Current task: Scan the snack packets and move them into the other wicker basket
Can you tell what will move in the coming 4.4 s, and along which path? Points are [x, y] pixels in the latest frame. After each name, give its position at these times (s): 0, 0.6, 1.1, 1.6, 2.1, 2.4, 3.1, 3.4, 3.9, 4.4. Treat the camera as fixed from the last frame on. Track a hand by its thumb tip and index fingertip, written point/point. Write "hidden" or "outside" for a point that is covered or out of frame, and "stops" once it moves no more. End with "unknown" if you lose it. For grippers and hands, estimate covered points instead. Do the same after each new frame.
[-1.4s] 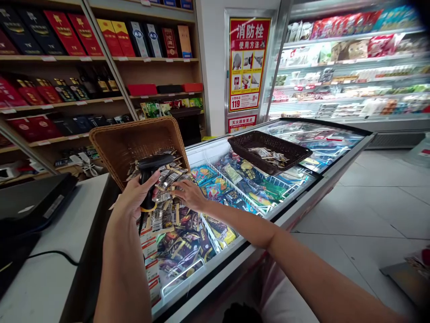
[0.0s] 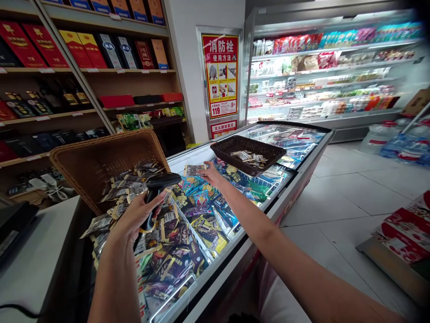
black handheld barcode scanner: [159, 187] [167, 186] [147, 188] [125, 190] [148, 187] [165, 184] [166, 183] [162, 184] [155, 188] [151, 184]
small clear snack packet: hidden hidden hidden [163, 200] [182, 176] [199, 169] [213, 158] hidden hidden hidden
small clear snack packet: hidden hidden hidden hidden hidden hidden hidden hidden [169, 201] [184, 182]
right hand: [197, 171]/[203, 164] [201, 165]/[202, 165] [229, 153]/[231, 153] [163, 199]/[169, 195] [187, 174]/[190, 176] [205, 166]/[206, 167] [219, 159]/[218, 157] [213, 159]/[215, 159] [169, 218]/[170, 199] [184, 177]/[189, 174]

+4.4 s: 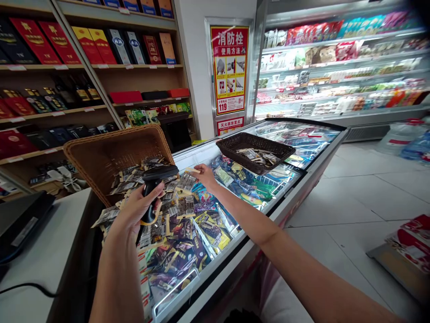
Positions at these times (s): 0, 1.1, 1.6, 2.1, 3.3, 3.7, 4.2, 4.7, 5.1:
black handheld barcode scanner: [156, 179] [173, 180] [165, 183] [163, 183] [168, 182] [167, 182] [153, 185] [133, 186] [134, 185]
small clear snack packet: [188, 179] [209, 161] hidden hidden hidden hidden hidden hidden hidden
small clear snack packet: hidden hidden hidden [186, 189] [202, 170] [203, 167] hidden hidden hidden
small clear snack packet: hidden hidden hidden hidden hidden hidden hidden [152, 232] [162, 226]
left hand: [169, 187]/[160, 192] [185, 189]/[173, 197] [180, 191]/[168, 197] [179, 192]/[166, 196] [184, 195]/[169, 198] [180, 194]/[167, 200] [166, 190]/[156, 199] [147, 189]/[140, 197] [152, 192]/[142, 196]
right hand: [189, 173]/[194, 170] [219, 156]/[222, 156] [191, 176]/[194, 171] [184, 191]/[190, 183] [206, 163]/[210, 164] [207, 160]/[211, 162] [231, 152]/[233, 152] [151, 242]/[148, 224] [157, 214]/[166, 211]

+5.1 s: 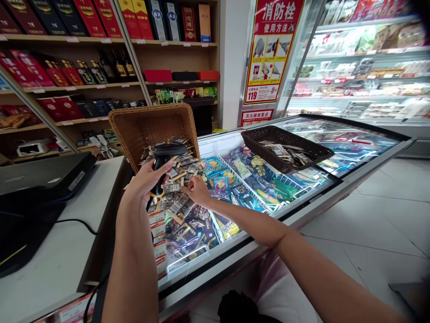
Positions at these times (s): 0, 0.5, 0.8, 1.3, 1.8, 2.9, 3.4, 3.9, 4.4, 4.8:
black handheld barcode scanner: [165, 156] [169, 156] [192, 157] [205, 161] [201, 159] [181, 159] [182, 157] [182, 158] [190, 158] [192, 159]
small clear snack packet: [180, 199] [194, 175] [219, 158] [224, 157] [235, 150] hidden hidden hidden hidden hidden
small clear snack packet: hidden hidden hidden hidden hidden [184, 194] [211, 165] [217, 153] [225, 152] [224, 153]
left hand: [180, 165]/[169, 168] [183, 164]/[172, 168] [203, 168]/[191, 172] [216, 176]/[202, 177] [213, 173]/[197, 176] [197, 168]/[184, 171] [195, 164]/[182, 171] [196, 167]/[183, 171] [202, 168]/[188, 173] [203, 169]/[190, 175]
right hand: [177, 188]/[185, 187] [199, 166]/[200, 170] [230, 151]/[231, 153] [235, 150]/[235, 151] [240, 144]/[242, 147] [184, 209]/[192, 196] [211, 160]/[211, 160] [214, 156]/[222, 153] [229, 144]/[228, 147] [227, 145]/[227, 150]

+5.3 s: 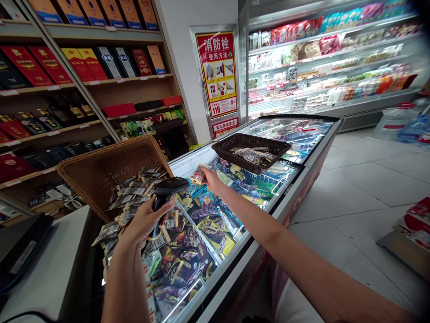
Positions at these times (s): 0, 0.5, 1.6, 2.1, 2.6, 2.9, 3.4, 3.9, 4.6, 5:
black handheld barcode scanner: [166, 191] [160, 191] [135, 199] [145, 195] [165, 191] [169, 191] [168, 190] [164, 189] [144, 197] [147, 196]
small clear snack packet: [199, 176] [217, 155] hidden hidden hidden hidden hidden hidden hidden hidden
small clear snack packet: hidden hidden [158, 234] [180, 190] [196, 177] [199, 174] [198, 173] [220, 150] hidden hidden
small clear snack packet: hidden hidden hidden hidden hidden hidden hidden hidden [166, 225] [169, 209]
left hand: [179, 200]/[168, 209] [173, 204]/[162, 210] [151, 205]/[141, 211] [158, 200]/[150, 209] [176, 199]/[167, 209] [180, 200]/[169, 210] [181, 201]/[170, 208] [176, 200]/[164, 212] [160, 202]/[151, 210] [161, 202]/[153, 211]
right hand: [200, 167]/[202, 170] [219, 154]/[220, 154] [164, 246]/[158, 228] [180, 184]/[184, 185] [199, 168]/[201, 170] [201, 167]/[203, 169] [202, 166]/[203, 167] [224, 152]/[224, 154] [170, 229]/[174, 215] [172, 215]/[174, 204]

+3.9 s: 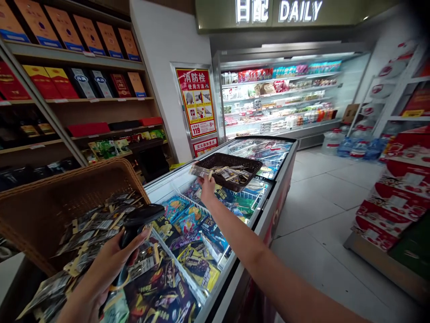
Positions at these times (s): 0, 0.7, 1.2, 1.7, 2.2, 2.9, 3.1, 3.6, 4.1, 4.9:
black handheld barcode scanner: [138, 222] [112, 234] [115, 233] [131, 225] [147, 224] [147, 223] [145, 222] [136, 223] [107, 234] [89, 242]
small clear snack packet: hidden [138, 267] [144, 244] [172, 205] [176, 202] [182, 198] [186, 188] [219, 171] hidden hidden
left hand: [152, 233]/[137, 251] [132, 238]/[120, 250] [133, 238]/[122, 251] [146, 233]/[132, 246] [160, 235]/[145, 248] [162, 236]/[145, 247] [160, 233]/[144, 248] [154, 235]/[138, 251] [127, 241]/[114, 250] [114, 245]/[98, 256]
right hand: [205, 174]/[206, 175] [144, 271]/[150, 250] [147, 252]/[150, 237] [174, 194]/[176, 199] unknown

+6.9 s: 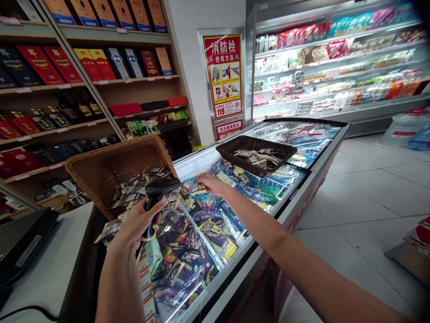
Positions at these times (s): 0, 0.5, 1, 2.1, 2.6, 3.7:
black handheld barcode scanner: [158, 192] [161, 192] [171, 193] [128, 201] [136, 197] [177, 193]
small clear snack packet: [195, 187] [198, 180] [200, 174] hidden hidden hidden
small clear snack packet: hidden hidden hidden [160, 211] [172, 197] [210, 175]
left hand: [173, 202]/[161, 208] [173, 202]/[162, 211] [184, 203]/[170, 212] [145, 206]/[137, 212] [153, 207]/[143, 210] [191, 205]/[178, 210]

